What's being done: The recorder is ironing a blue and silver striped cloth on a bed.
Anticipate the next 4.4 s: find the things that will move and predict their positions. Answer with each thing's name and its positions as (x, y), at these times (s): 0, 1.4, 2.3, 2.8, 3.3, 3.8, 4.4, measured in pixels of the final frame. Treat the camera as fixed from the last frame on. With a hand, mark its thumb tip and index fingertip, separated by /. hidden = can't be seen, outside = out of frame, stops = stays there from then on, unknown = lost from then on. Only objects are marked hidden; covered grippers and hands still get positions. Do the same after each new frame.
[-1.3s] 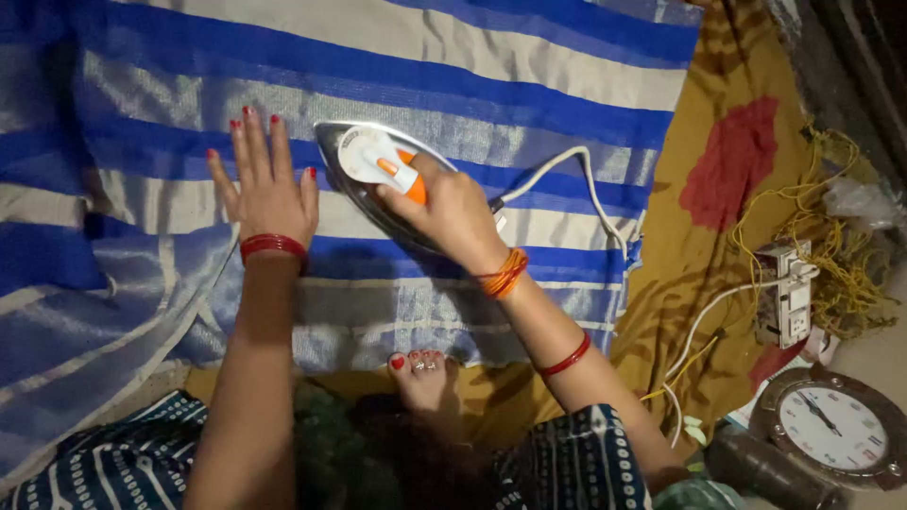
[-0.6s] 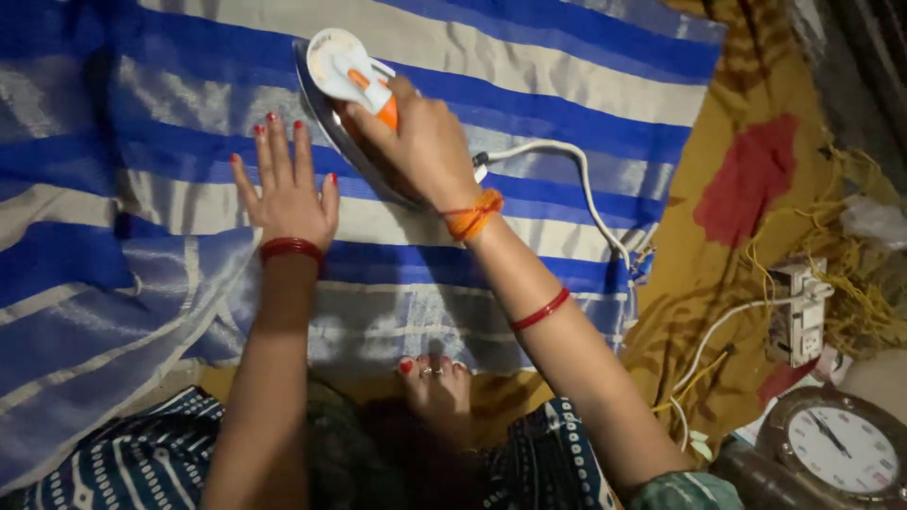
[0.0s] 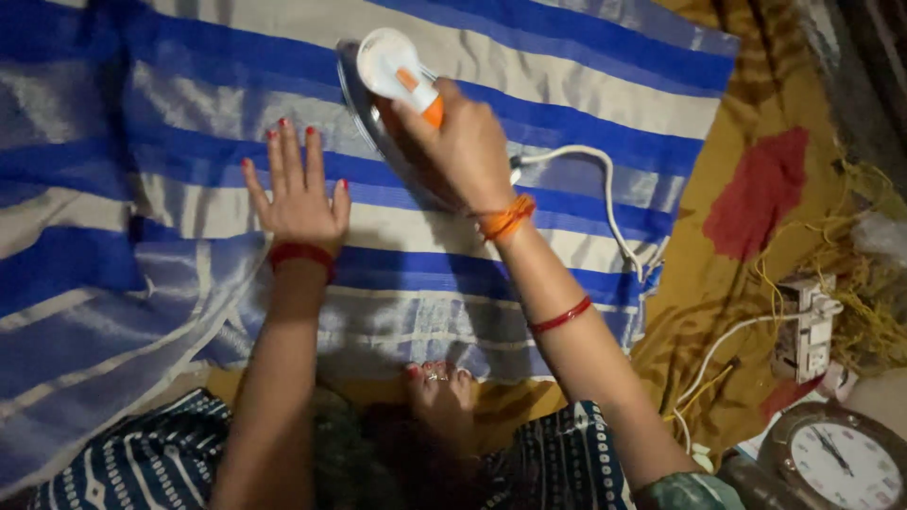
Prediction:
orange and white electric iron: (414, 120) (499, 145) (524, 142) (541, 107) (549, 137) (569, 139) (605, 137)
left hand: (339, 181)/(306, 127) (344, 183)/(309, 129) (335, 181)/(303, 126) (340, 185)/(307, 127) (343, 185)/(310, 132) (346, 187)/(315, 131) (351, 185)/(324, 133)
right hand: (398, 108)/(429, 94) (513, 119)/(515, 129) (539, 116)/(551, 115) (565, 67)/(577, 82) (568, 111)/(580, 117) (590, 113)/(598, 122) (631, 110)/(641, 118)

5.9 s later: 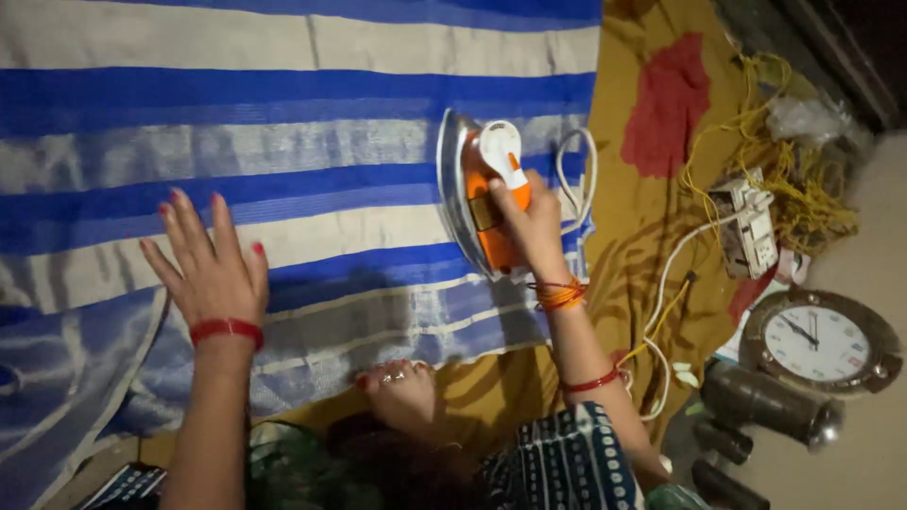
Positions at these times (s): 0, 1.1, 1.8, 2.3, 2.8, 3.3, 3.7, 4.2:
orange and white electric iron: (488, 194) (459, 219) (415, 192) (386, 127) (371, 226) (323, 145) (356, 249) (302, 200)
left hand: (258, 245)/(210, 195) (277, 301)/(243, 260) (273, 299)/(237, 254) (282, 296)/(249, 253) (251, 320)/(221, 281) (267, 325)/(231, 284) stops
right hand: (495, 184)/(508, 185) (468, 211)/(487, 201) (415, 179)/(439, 164) (380, 104)/(410, 88) (373, 231)/(383, 200) (317, 136)/(343, 111) (355, 255)/(369, 225) (303, 200)/(317, 169)

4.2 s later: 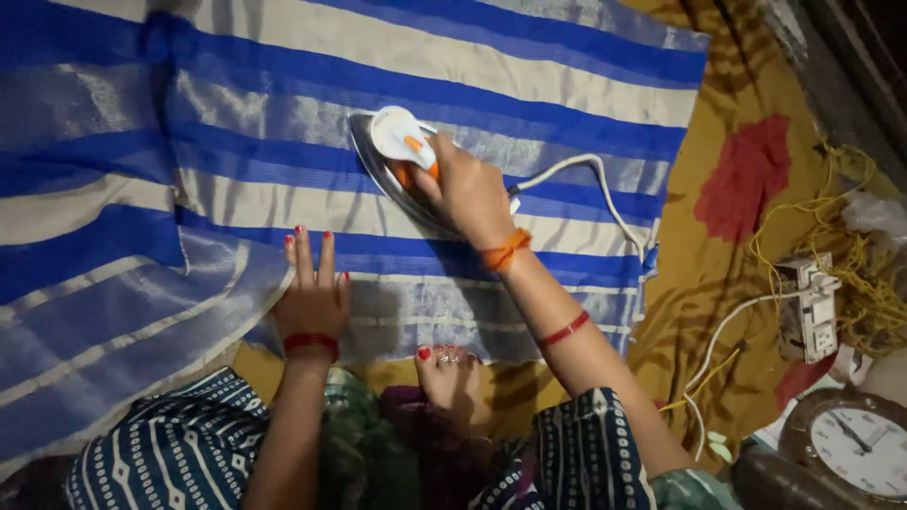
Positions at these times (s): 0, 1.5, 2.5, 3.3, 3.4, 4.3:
orange and white electric iron: (414, 170) (425, 261) (472, 281) (461, 325) (450, 324) (437, 320)
left hand: (342, 274)/(325, 233) (342, 274)/(324, 232) (322, 288)/(308, 243) (317, 289)/(306, 245) (316, 291)/(305, 244) (314, 296)/(306, 250)
right hand: (415, 169)/(434, 146) (421, 270)/(438, 247) (472, 319)/(474, 282) (459, 354)/(463, 321) (450, 353)/(464, 330) (434, 337)/(448, 307)

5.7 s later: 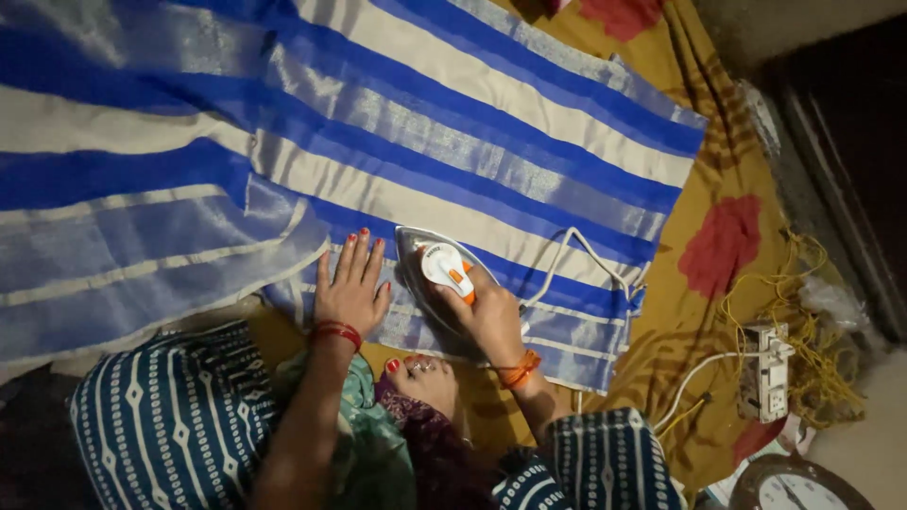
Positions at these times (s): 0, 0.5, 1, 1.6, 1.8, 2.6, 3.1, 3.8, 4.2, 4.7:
orange and white electric iron: (449, 283) (464, 264) (524, 268) (568, 315) (592, 286) (628, 293) (617, 290) (617, 229) (600, 229) (597, 222)
left hand: (384, 285)/(377, 239) (382, 279)/(377, 235) (384, 279)/(380, 235) (392, 273)/(387, 225) (392, 267)/(386, 221) (390, 268)/(383, 226) (392, 271)/(384, 228) (384, 281)/(378, 236) stops
right hand: (439, 288)/(462, 272) (458, 264)/(480, 247) (527, 268)/(547, 263) (572, 320)/(588, 324) (597, 275)/(611, 286) (642, 279)/(649, 292) (631, 275)/(634, 283) (631, 208)/(632, 218) (612, 212)/(620, 219) (605, 206)/(614, 216)

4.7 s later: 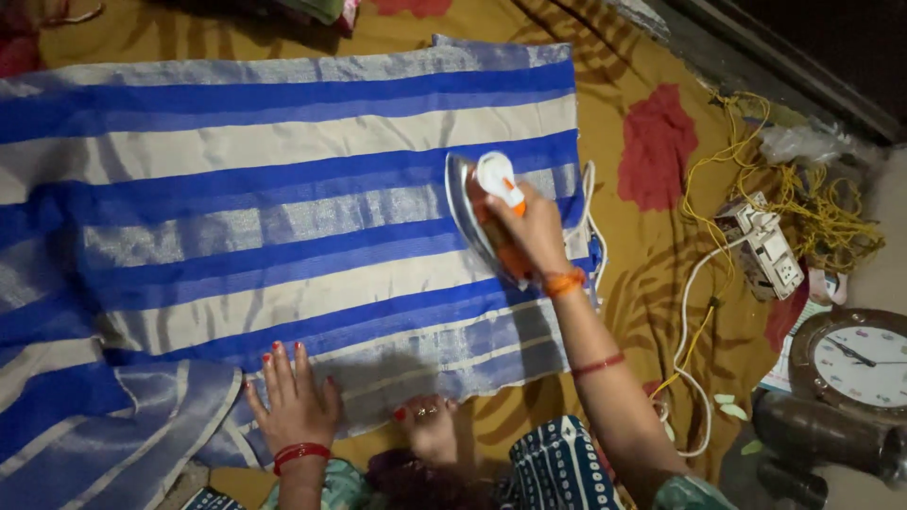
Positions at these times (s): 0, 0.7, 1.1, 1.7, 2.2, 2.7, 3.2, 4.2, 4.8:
orange and white electric iron: (493, 217) (490, 155) (522, 222) (540, 191) (548, 171) (531, 236) (519, 190) (404, 325) (369, 313)
right hand: (490, 201)/(509, 200) (486, 130)/(503, 133) (522, 199)/(540, 202) (557, 175)/(552, 179) (570, 151)/(573, 153) (546, 222)/(546, 235) (527, 170)/(539, 177) (408, 347)/(407, 319) (351, 350)/(353, 301)

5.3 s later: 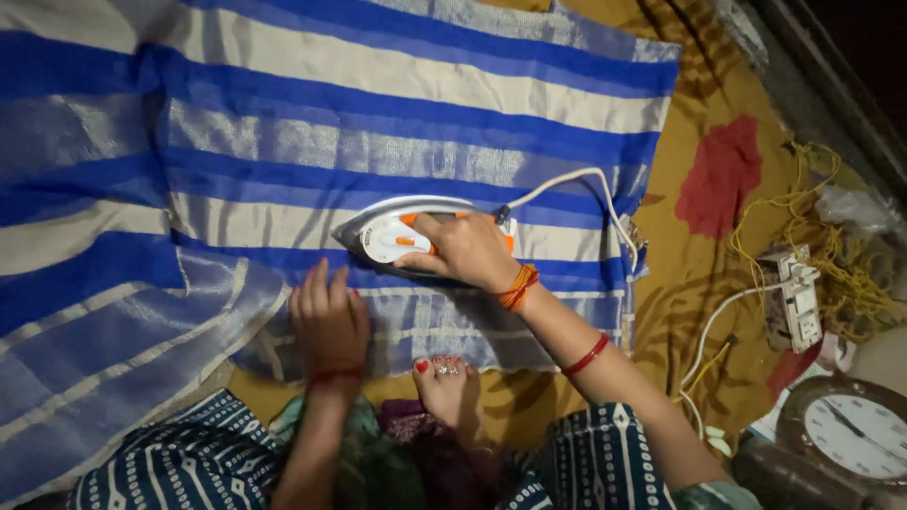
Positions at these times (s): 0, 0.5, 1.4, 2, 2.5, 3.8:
orange and white electric iron: (421, 241) (422, 204) (444, 196) (443, 161) (430, 137) (449, 87)
left hand: (354, 293)/(338, 266) (363, 238)/(333, 194) (357, 168)/(345, 113) (303, 116)/(292, 63) (308, 121)/(291, 68) (367, 166)/(339, 117)
right hand: (398, 264)/(410, 221) (397, 220)/(426, 191) (418, 222)/(433, 180) (422, 177)/(450, 144) (409, 148)/(441, 114) (446, 55)/(450, 67)

